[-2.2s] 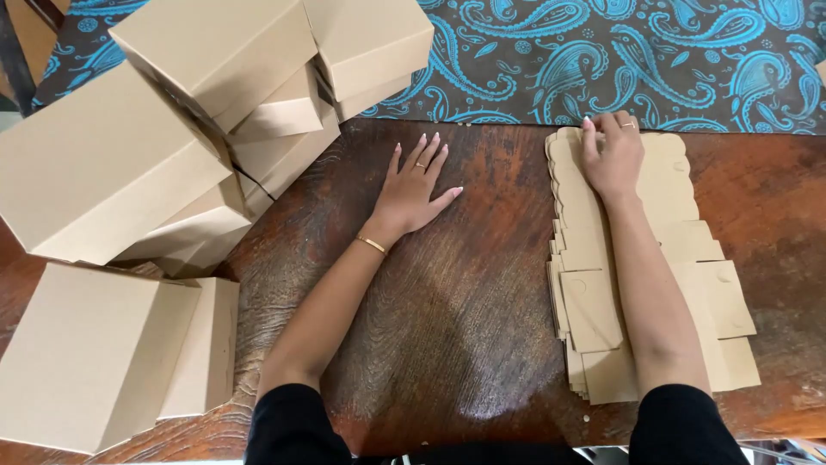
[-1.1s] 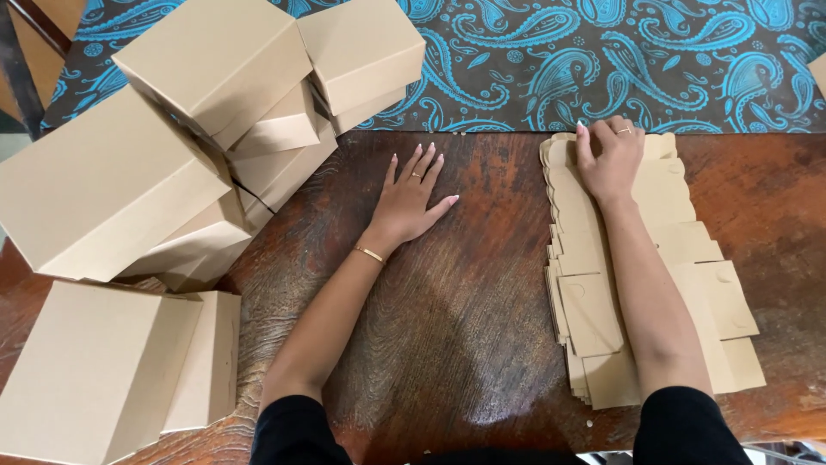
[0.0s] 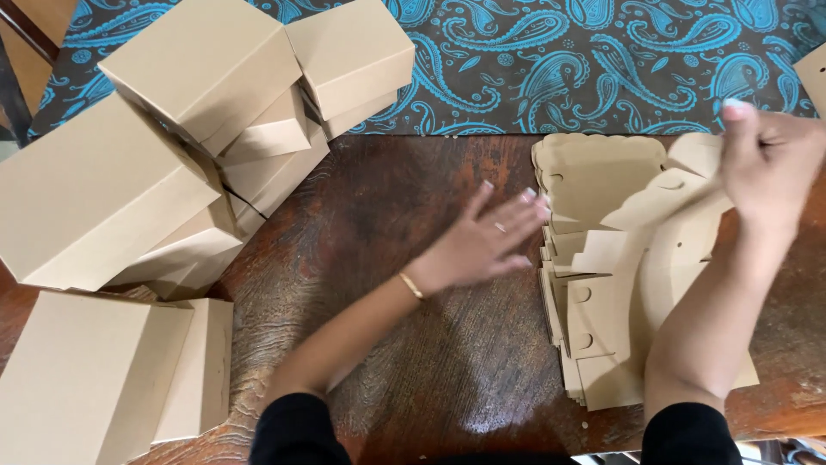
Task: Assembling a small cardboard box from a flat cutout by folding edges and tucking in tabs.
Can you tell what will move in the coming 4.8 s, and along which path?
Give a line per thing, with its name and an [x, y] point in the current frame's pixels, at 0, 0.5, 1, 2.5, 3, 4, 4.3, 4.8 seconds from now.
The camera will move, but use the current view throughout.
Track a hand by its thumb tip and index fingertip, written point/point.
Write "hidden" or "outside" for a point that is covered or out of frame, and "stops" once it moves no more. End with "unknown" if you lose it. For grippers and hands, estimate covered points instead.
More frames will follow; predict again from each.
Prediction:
flat cardboard box cutout: [671, 265] hidden hidden [467, 270] [463, 263] stops
left hand: [527, 263]/[545, 210] [561, 319]/[576, 267] [551, 267]/[572, 242] [452, 360]/[461, 295] [450, 357]/[461, 292] [453, 336]/[463, 300] [458, 343]/[466, 291] [461, 380]/[467, 293]

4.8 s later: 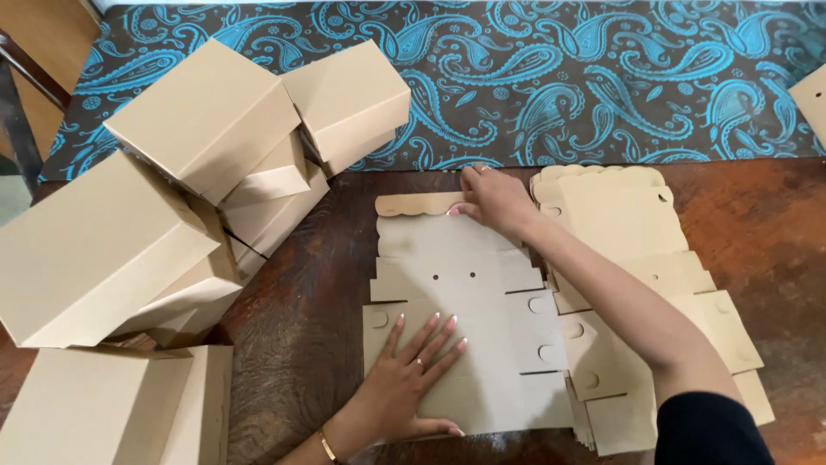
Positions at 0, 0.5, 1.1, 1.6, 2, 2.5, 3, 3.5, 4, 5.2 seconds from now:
flat cardboard box cutout: [461, 307] [460, 304] [459, 324] [459, 334] [455, 334] [457, 334] [449, 317] [455, 304] [458, 293] [455, 278]
left hand: [462, 434]/[466, 343] [462, 423]/[464, 343] [459, 413]/[462, 344] outside/[485, 403] [446, 415]/[476, 411] [471, 436]/[493, 432] [455, 386]/[478, 380] [468, 385]/[482, 343] [472, 387]/[473, 347] [452, 282]/[455, 251]
right hand: [451, 211]/[473, 194] [454, 212]/[475, 193] [461, 313]/[450, 288] [461, 317]/[469, 277] [458, 316]/[452, 266] [458, 313]/[453, 265] [459, 315]/[451, 267] [492, 310]/[469, 273] [513, 237]/[533, 202] [537, 215]/[502, 228]

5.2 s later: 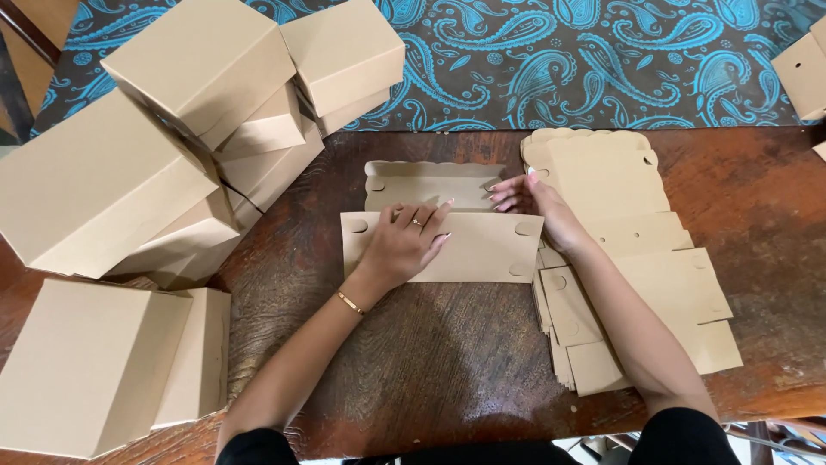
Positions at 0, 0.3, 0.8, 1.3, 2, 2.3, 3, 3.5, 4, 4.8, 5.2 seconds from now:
flat cardboard box cutout: [449, 232] [452, 233] [446, 234] [445, 296] [438, 291] [433, 290] [443, 289] [440, 290] [439, 289] stops
left hand: [446, 233]/[449, 202] [446, 233]/[450, 202] [456, 246]/[457, 226] [416, 226]/[404, 209] [371, 190]/[362, 167] [363, 170]/[359, 171] [379, 181]/[355, 151] [368, 180]/[365, 152] [435, 199]/[380, 154] [407, 208]/[404, 171] [407, 208]/[395, 169]
right hand: [529, 171]/[495, 186] [531, 171]/[496, 188] [580, 156]/[531, 166] [516, 183]/[516, 175] [477, 192]/[494, 172] [483, 169]/[494, 166] [476, 181]/[495, 150] [443, 211]/[441, 177] [435, 222]/[444, 176] [454, 203]/[458, 168] [458, 208]/[459, 171]

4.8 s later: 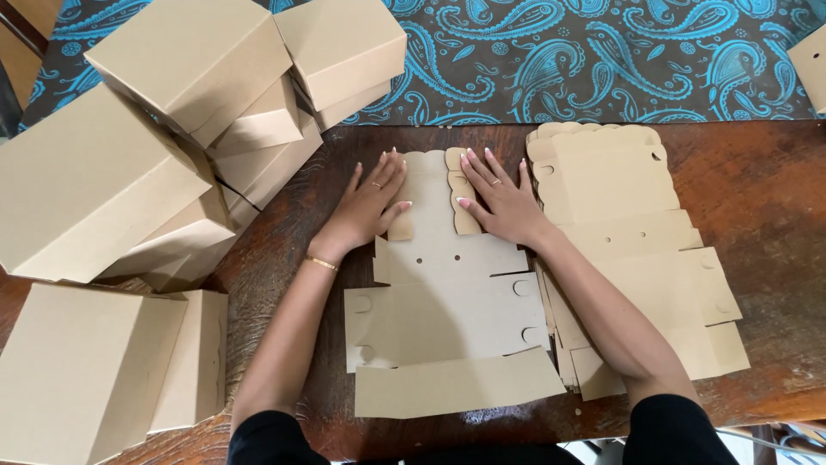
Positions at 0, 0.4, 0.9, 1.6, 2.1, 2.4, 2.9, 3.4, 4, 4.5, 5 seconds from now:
flat cardboard box cutout: [443, 284] [442, 284] [437, 261] [445, 235] [449, 214] [446, 213] [444, 224] [443, 224] [443, 218] [452, 221] [454, 217]
left hand: [409, 205]/[406, 166] [409, 205]/[397, 164] [384, 177]/[376, 159] [390, 181]/[391, 157] [389, 196]/[399, 156] [379, 179]/[390, 151] [381, 202]/[384, 192] [400, 207]/[405, 197] [362, 220]/[401, 205] [416, 227]/[416, 204] [419, 226]/[422, 202]
right hand: [458, 200]/[462, 163] [462, 205]/[463, 167] [513, 218]/[510, 209] [502, 198]/[503, 192] [500, 187]/[507, 183] [500, 177]/[508, 172] [511, 169]/[508, 162] [495, 194]/[485, 189] [527, 212]/[489, 207] [520, 206]/[487, 205] [515, 197]/[509, 201]

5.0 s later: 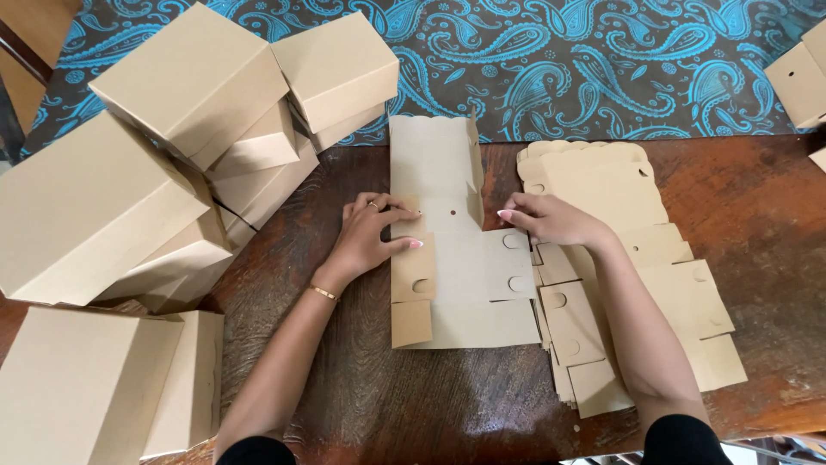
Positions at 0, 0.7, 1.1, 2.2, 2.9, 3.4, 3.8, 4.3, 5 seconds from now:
left hand: [414, 244]/[417, 221] [414, 243]/[416, 224] [392, 291]/[414, 256] [423, 316]/[428, 270] [424, 316]/[427, 269] [427, 317]/[429, 271] [428, 317]/[430, 271] [434, 322]/[433, 266] [457, 327]/[447, 256]
right hand: [507, 214]/[502, 219] [470, 257]/[470, 216] [471, 257]/[469, 215] [501, 280]/[478, 243] [486, 281]/[476, 237] [474, 292]/[472, 251] [495, 280]/[455, 267] [451, 310]/[451, 247] [440, 329]/[444, 253]

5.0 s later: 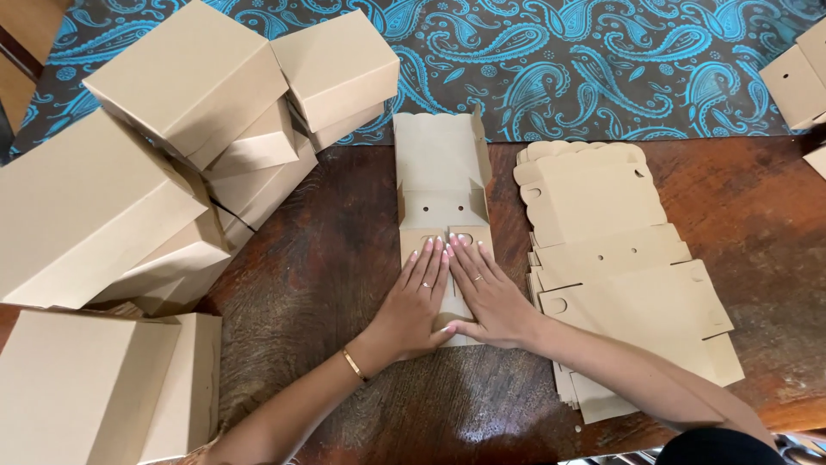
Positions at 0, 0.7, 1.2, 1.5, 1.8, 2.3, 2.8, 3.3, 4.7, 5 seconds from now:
flat cardboard box cutout: [444, 230] [445, 229] [444, 228] [444, 225] [444, 225] [442, 225] [441, 225] [440, 225] [445, 259] [452, 268]
left hand: [458, 329]/[448, 257] [455, 331]/[447, 255] [463, 325]/[447, 254] [453, 316]/[443, 250] [457, 317]/[456, 252] [455, 315]/[449, 252] [457, 314]/[447, 253] [460, 313]/[447, 253] [429, 135]/[418, 92] [433, 117]/[444, 114]
right hand: [441, 331]/[445, 254] [440, 325]/[446, 250] [450, 309]/[471, 231] [445, 314]/[460, 241] [446, 315]/[461, 238] [444, 312]/[457, 240] [444, 308]/[457, 239] [446, 305]/[463, 235] [471, 176]/[486, 168] [465, 175]/[468, 146]

